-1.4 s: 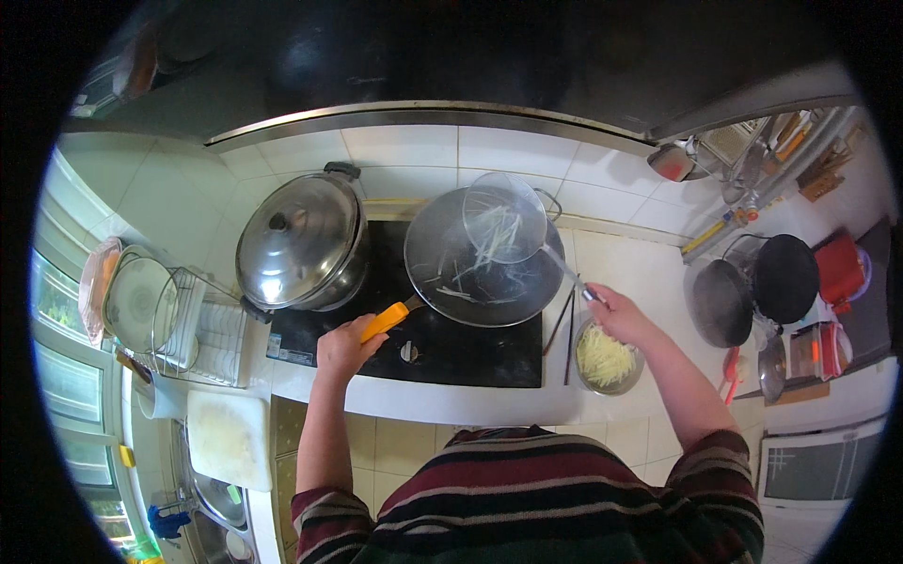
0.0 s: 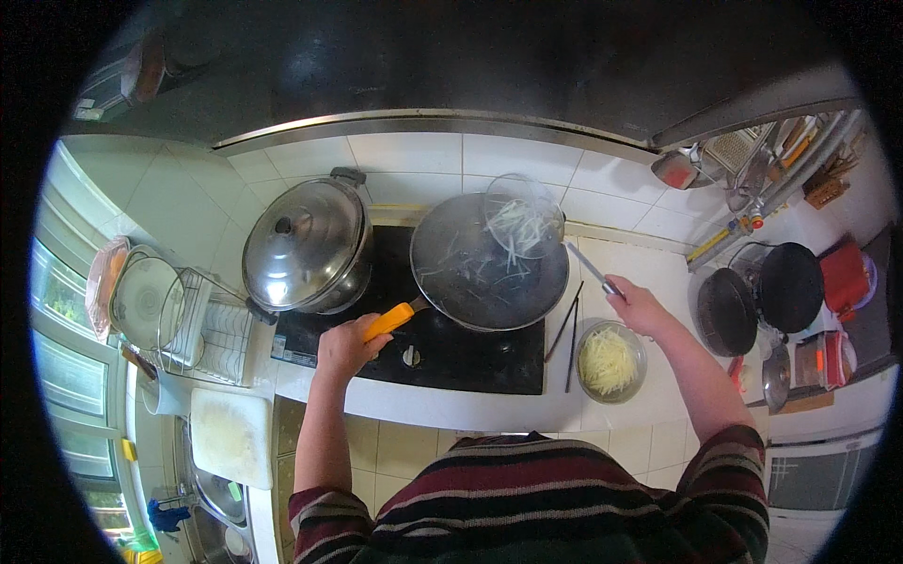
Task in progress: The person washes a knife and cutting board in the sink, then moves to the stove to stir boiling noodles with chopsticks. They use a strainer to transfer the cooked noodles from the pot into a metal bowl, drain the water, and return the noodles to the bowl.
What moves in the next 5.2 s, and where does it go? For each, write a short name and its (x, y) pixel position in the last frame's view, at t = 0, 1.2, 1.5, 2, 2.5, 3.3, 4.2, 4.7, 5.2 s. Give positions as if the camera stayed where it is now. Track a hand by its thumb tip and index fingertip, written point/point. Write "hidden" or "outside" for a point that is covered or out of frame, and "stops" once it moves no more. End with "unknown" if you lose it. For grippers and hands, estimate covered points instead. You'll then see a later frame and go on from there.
wire mesh strainer with long metal handle: (525, 220) (504, 187) (500, 267) (513, 274) (637, 316) (646, 327) (465, 269) (476, 266) (495, 271)
scoop of pale noodle strands: (518, 228) (475, 197) (478, 271) (488, 268) (628, 305) (608, 371) hidden hidden hidden
left hand: (387, 337)/(374, 315) (386, 347)/(372, 325) (385, 343)/(371, 320) (408, 368)/(397, 343) (438, 390)/(436, 368) (424, 376)/(419, 355) (380, 355)/(367, 333) stops
right hand: (607, 298)/(606, 276) (590, 356)/(582, 330) (565, 372)/(557, 359) (565, 378)/(555, 366) (657, 446)/(670, 423) (660, 460)/(661, 437) (580, 330)/(573, 307) (599, 316)/(587, 291) (621, 302)/(603, 281)

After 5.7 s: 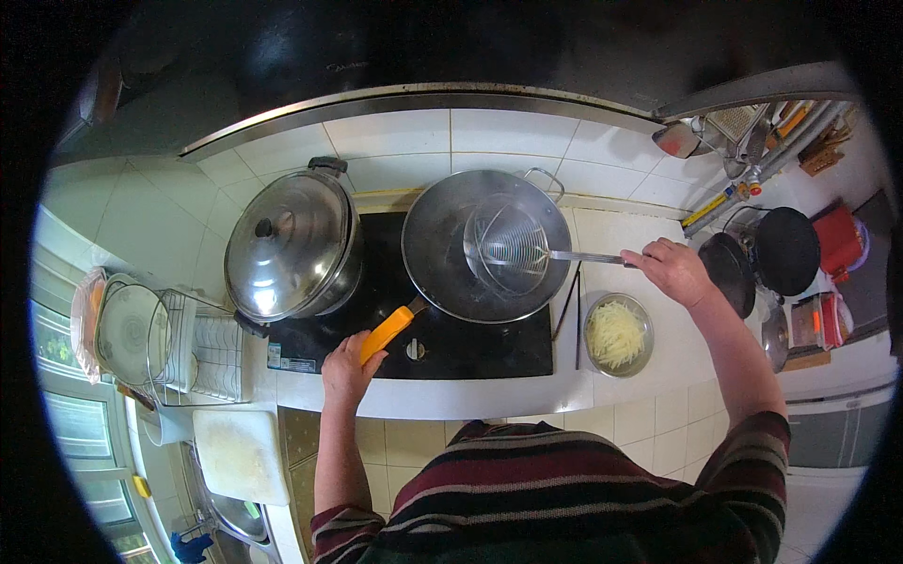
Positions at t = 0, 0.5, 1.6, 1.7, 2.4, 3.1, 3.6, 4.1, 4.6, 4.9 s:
wire mesh strainer with long metal handle: (509, 245) (481, 235) (479, 230) (505, 207) (478, 260) (532, 201) (483, 223) (501, 211) (525, 237) (481, 252)
scoop of pale noodle strands: hidden hidden (472, 232) (496, 204) (467, 267) (529, 203) (475, 230) (494, 215) (519, 241) (465, 266)
right hand: (647, 269)/(627, 253) (609, 281)/(601, 253) (575, 316)/(566, 310) (601, 293)/(598, 277) (598, 325)/(587, 327) (613, 295)/(616, 270) (551, 325)/(549, 310) (597, 300)/(592, 289) (640, 296)/(631, 274) (588, 326)/(586, 329)

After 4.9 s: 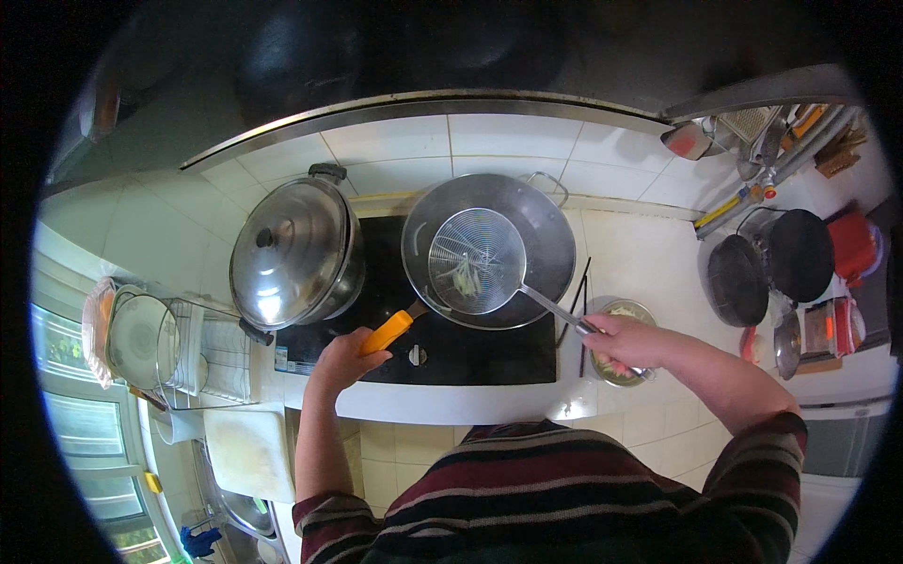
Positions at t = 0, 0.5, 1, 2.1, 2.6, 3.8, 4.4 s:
wire mesh strainer with long metal handle: (478, 262) (478, 245) (521, 217) (459, 236) (517, 227) (531, 220) (462, 262)
scoop of pale noodle strands: (464, 275) (460, 253) (509, 223) (438, 254) (500, 248) (525, 227) (441, 279)
left hand: (388, 356)/(372, 344) (385, 360)/(372, 346) (408, 242)/(409, 235) (344, 355)/(338, 348) (337, 371)/(331, 364) (333, 388)/(327, 380) (335, 393)/(330, 383)
right hand: (587, 340)/(585, 341) (578, 335)/(570, 331) (612, 333)/(606, 310) (552, 328)/(544, 317) (603, 318)/(600, 307) (622, 305)/(624, 283) (552, 354)/(545, 343)

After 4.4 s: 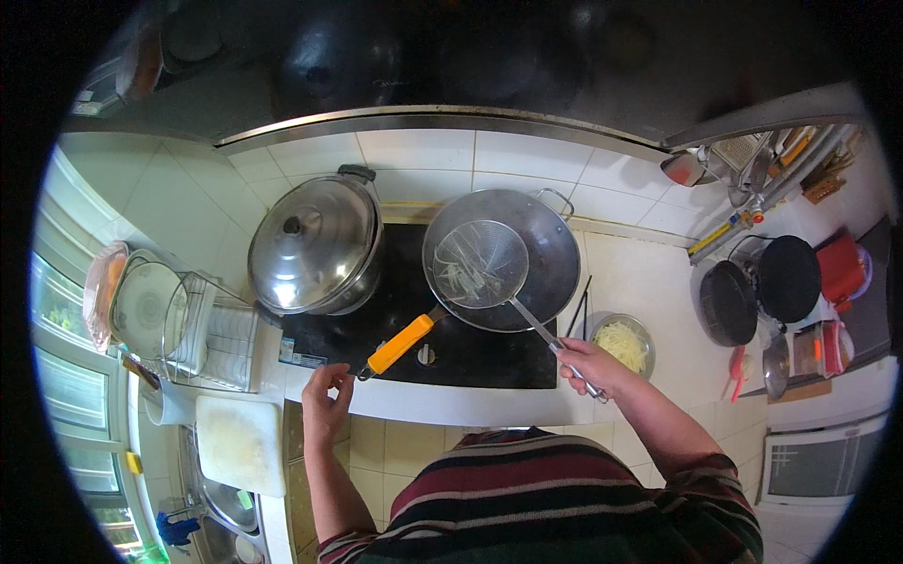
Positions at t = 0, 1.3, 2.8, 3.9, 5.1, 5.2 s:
wire mesh strainer with long metal handle: (481, 265) (507, 243) (539, 271) (658, 346) (522, 267) (520, 264)
scoop of pale noodle strands: (461, 278) (504, 255) (523, 283) (649, 377) hidden hidden
left hand: (348, 378)/(345, 368) (365, 384)/(361, 373) (435, 428)/(431, 417) (514, 430)/(514, 420) (384, 376)/(379, 368) (384, 376)/(379, 368)
right hand: (559, 353)/(551, 345) (570, 337)/(573, 319) (596, 372)/(584, 357) (678, 451)/(688, 430) (629, 317)/(616, 297) (628, 317)/(617, 296)

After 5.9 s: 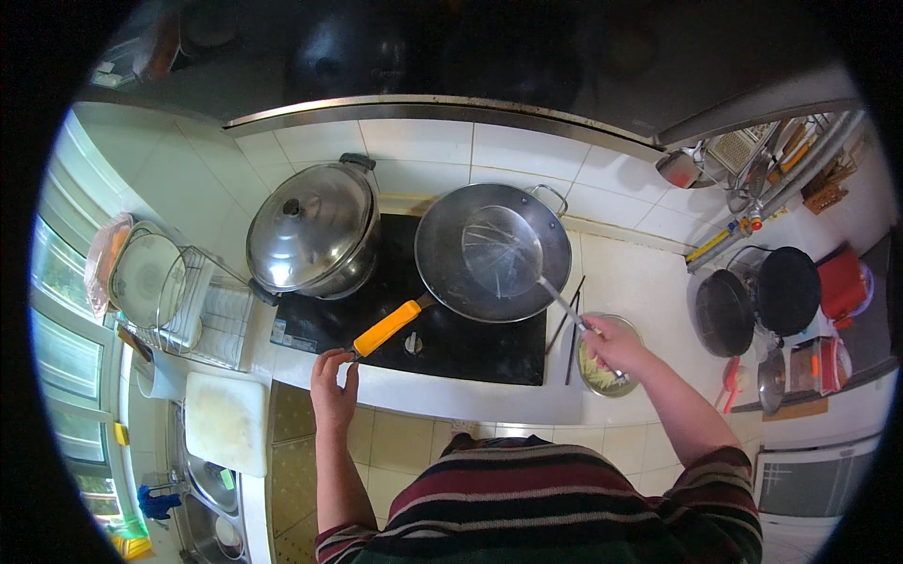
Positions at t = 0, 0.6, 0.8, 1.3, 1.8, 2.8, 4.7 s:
wire mesh strainer with long metal handle: (502, 254) (499, 231) (526, 222) (480, 263) (475, 242) (497, 223) (488, 245)
left hand: (353, 366)/(350, 357) (344, 361)/(341, 352) (350, 358)/(346, 350) (348, 357)/(344, 349) (370, 338)/(368, 328) (417, 285)/(422, 282) (364, 315)/(347, 267)
right hand: (584, 334)/(582, 322) (578, 319)/(573, 310) (591, 310)/(592, 295) (561, 347)/(553, 344) (542, 336)/(533, 334) (562, 333)/(550, 326) (551, 339)/(549, 328)

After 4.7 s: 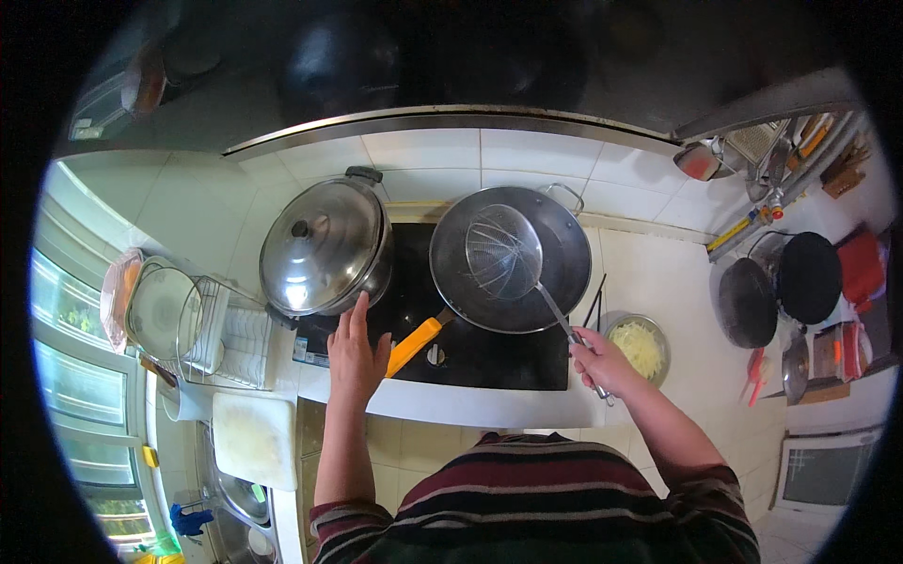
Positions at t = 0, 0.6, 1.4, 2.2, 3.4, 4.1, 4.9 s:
wire mesh strainer with long metal handle: (504, 254) (489, 260) (531, 269) (531, 230) (655, 355) (670, 350) (674, 323)
left hand: (382, 337)/(361, 291) (380, 374)/(350, 330) (379, 386)/(357, 349) (413, 415)/(395, 382) (533, 336)/(535, 332) (535, 306)/(534, 291) (532, 352)/(534, 342)
right hand: (573, 348)/(570, 335) (562, 357)/(556, 346) (627, 335)/(622, 320) (632, 349)/(619, 331) (681, 467)/(690, 449) (689, 479)/(702, 462) (683, 448)/(692, 428)

